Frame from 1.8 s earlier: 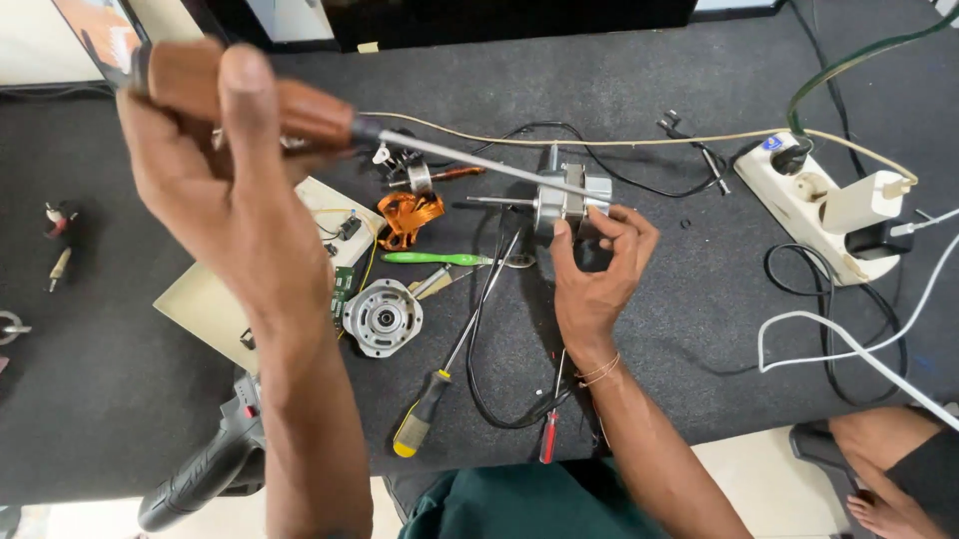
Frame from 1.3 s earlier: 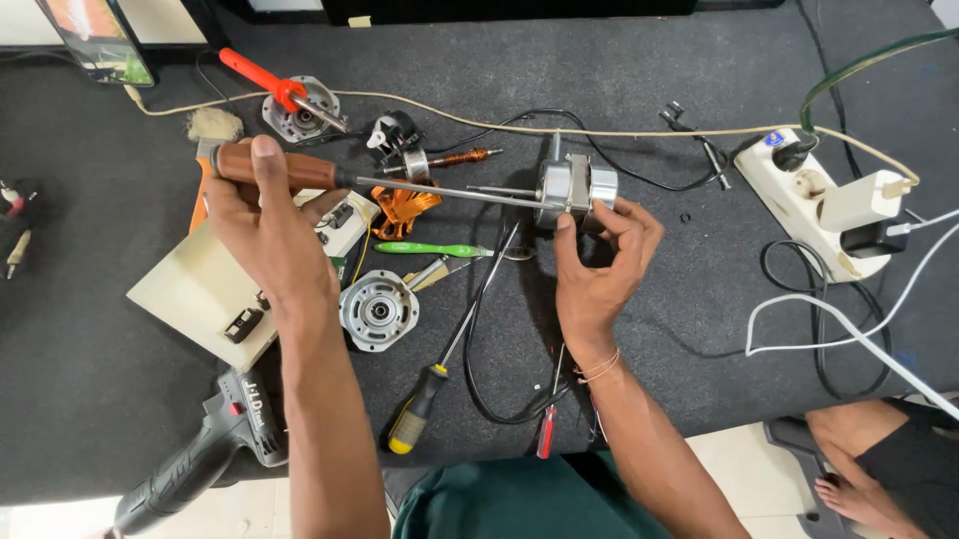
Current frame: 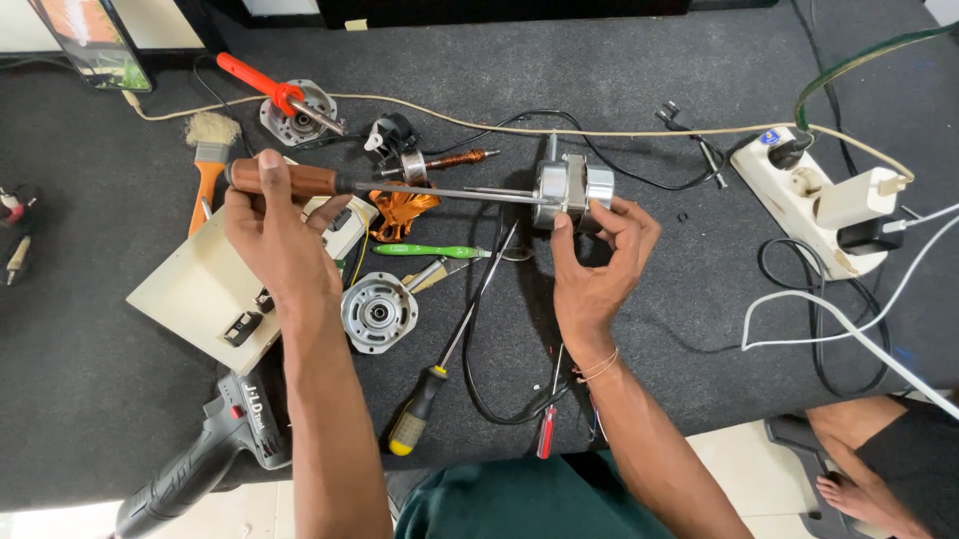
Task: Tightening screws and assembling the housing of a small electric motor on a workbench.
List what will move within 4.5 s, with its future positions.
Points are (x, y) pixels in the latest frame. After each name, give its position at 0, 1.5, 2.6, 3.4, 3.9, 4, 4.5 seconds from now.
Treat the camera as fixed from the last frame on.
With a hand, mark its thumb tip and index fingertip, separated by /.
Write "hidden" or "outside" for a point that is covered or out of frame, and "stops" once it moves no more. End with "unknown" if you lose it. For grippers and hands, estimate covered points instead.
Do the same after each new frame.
long screwdriver with brown wooden handle: (367, 186) (376, 193) stops
left hand: (266, 160)/(273, 164) (273, 172)/(283, 173) (282, 183)/(286, 176) (276, 201)/(275, 189) (261, 187)/(250, 167) (263, 188)/(255, 167) (276, 182)/(250, 159)

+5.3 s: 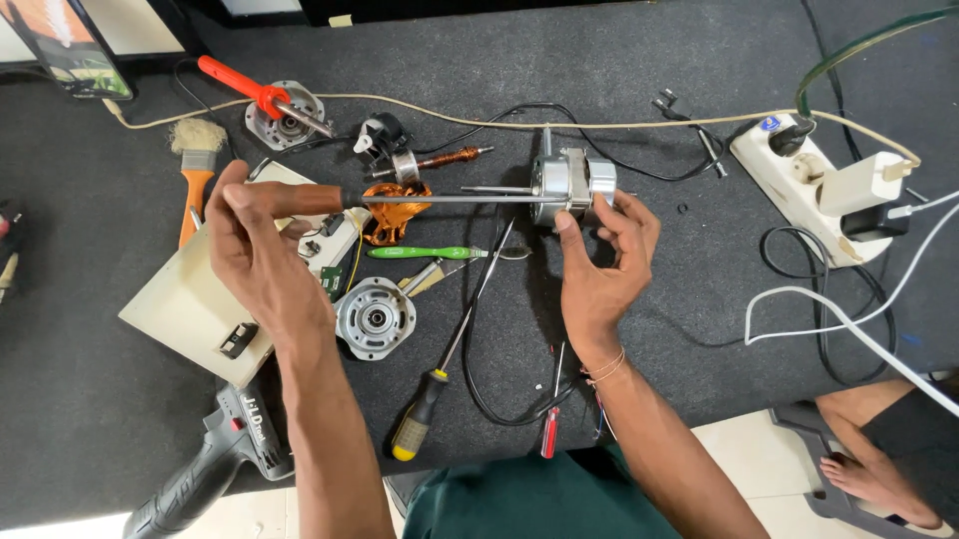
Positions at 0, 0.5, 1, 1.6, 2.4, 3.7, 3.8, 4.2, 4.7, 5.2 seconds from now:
left hand: (230, 188)/(235, 166) (249, 187)/(237, 163) (190, 199)/(228, 158) (236, 185)/(228, 160) (231, 185)/(217, 156) (214, 191)/(232, 154) (225, 187)/(235, 160) (241, 181)/(240, 151) (251, 176)/(241, 154) (240, 192)/(226, 159)

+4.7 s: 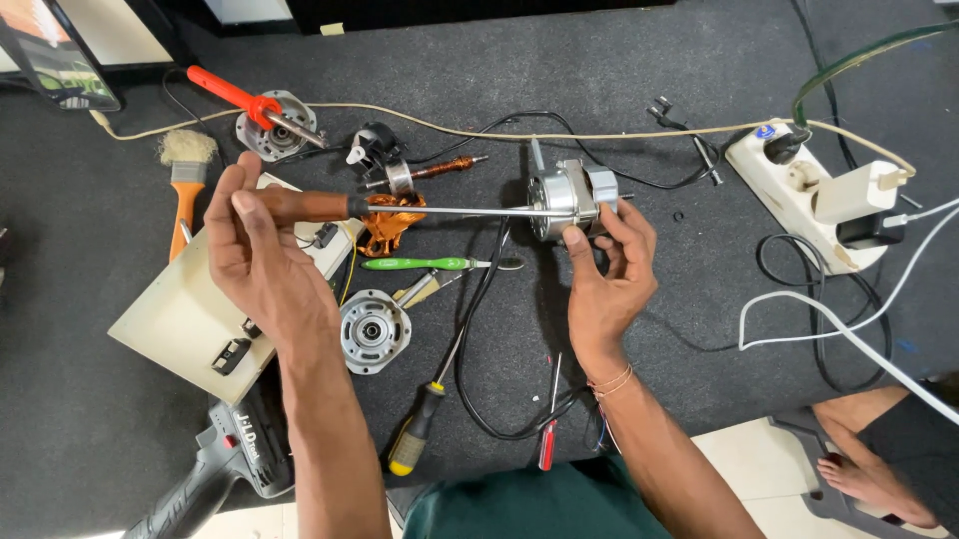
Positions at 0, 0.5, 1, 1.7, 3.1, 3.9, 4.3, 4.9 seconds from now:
long screwdriver with brown wooden handle: (384, 208) (383, 213) (386, 214) (387, 223) (398, 226) (397, 222) (407, 254) (461, 354)
left hand: (242, 194)/(232, 171) (231, 211)/(216, 177) (245, 213)/(228, 175) (229, 228)/(228, 170) (260, 228)/(261, 210) (265, 231)/(220, 190) (246, 296)/(251, 245) (429, 423)/(420, 368)

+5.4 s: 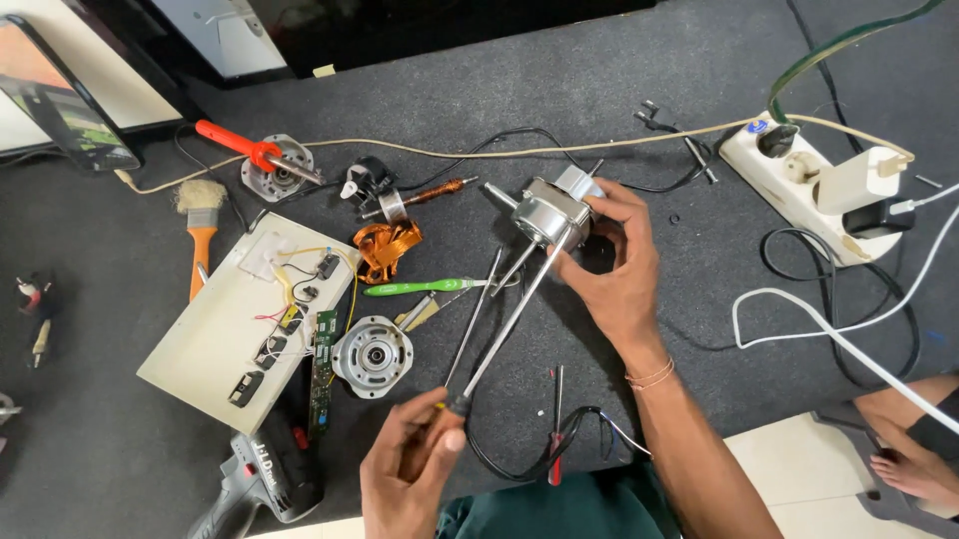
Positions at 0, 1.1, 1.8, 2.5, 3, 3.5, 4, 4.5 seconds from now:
long screwdriver with brown wooden handle: (477, 377) (414, 394) (450, 364) stops
left hand: (459, 429)/(443, 394) (415, 449)/(397, 415) (544, 389)/(539, 361) (592, 302)/(588, 300) (580, 220)/(583, 209) (588, 227)/(596, 210) (587, 233)/(595, 223) (584, 272)/(586, 277)
right hand: (552, 252)/(590, 201) (555, 249)/(596, 204) (560, 257)/(595, 207) (622, 238)/(598, 209) (617, 241)/(597, 206) (616, 243)/(595, 205) (619, 241)/(595, 207) (629, 239)/(599, 206)

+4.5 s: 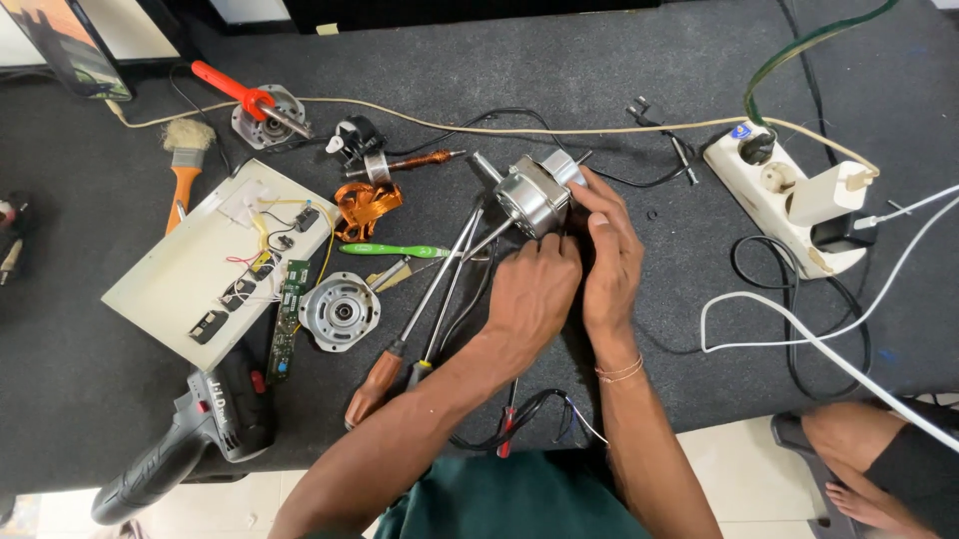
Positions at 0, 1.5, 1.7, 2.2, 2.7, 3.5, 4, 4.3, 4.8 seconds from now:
left hand: (557, 256)/(558, 261) (540, 206)/(542, 218) (538, 209)/(544, 216) (536, 215)/(548, 212) (548, 217)/(554, 209) (564, 264)/(569, 267) (556, 269)/(563, 269) (539, 251)/(546, 237) (550, 193)/(556, 188)
right hand: (598, 220)/(574, 186) (584, 216)/(572, 185) (581, 211)/(571, 185) (579, 206)/(569, 185) (579, 207)/(569, 186) (618, 205)/(572, 192) stops

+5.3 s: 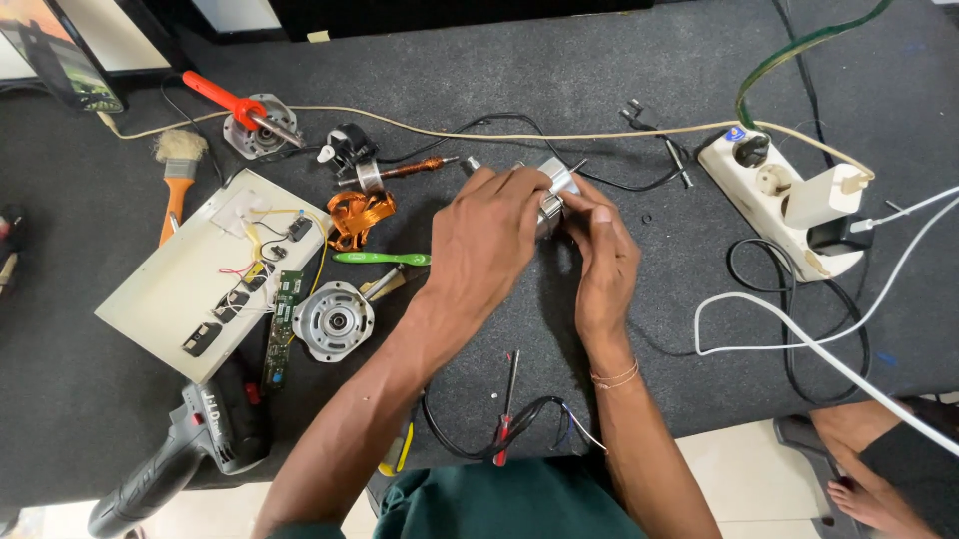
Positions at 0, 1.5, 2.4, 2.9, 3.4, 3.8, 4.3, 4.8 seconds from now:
left hand: (539, 195)/(547, 191) (536, 204)/(537, 203) (531, 204)/(534, 203) (532, 203)/(536, 202) (531, 203)/(535, 203) (533, 203)/(534, 205) (535, 211)/(536, 202) (521, 232)/(521, 230)

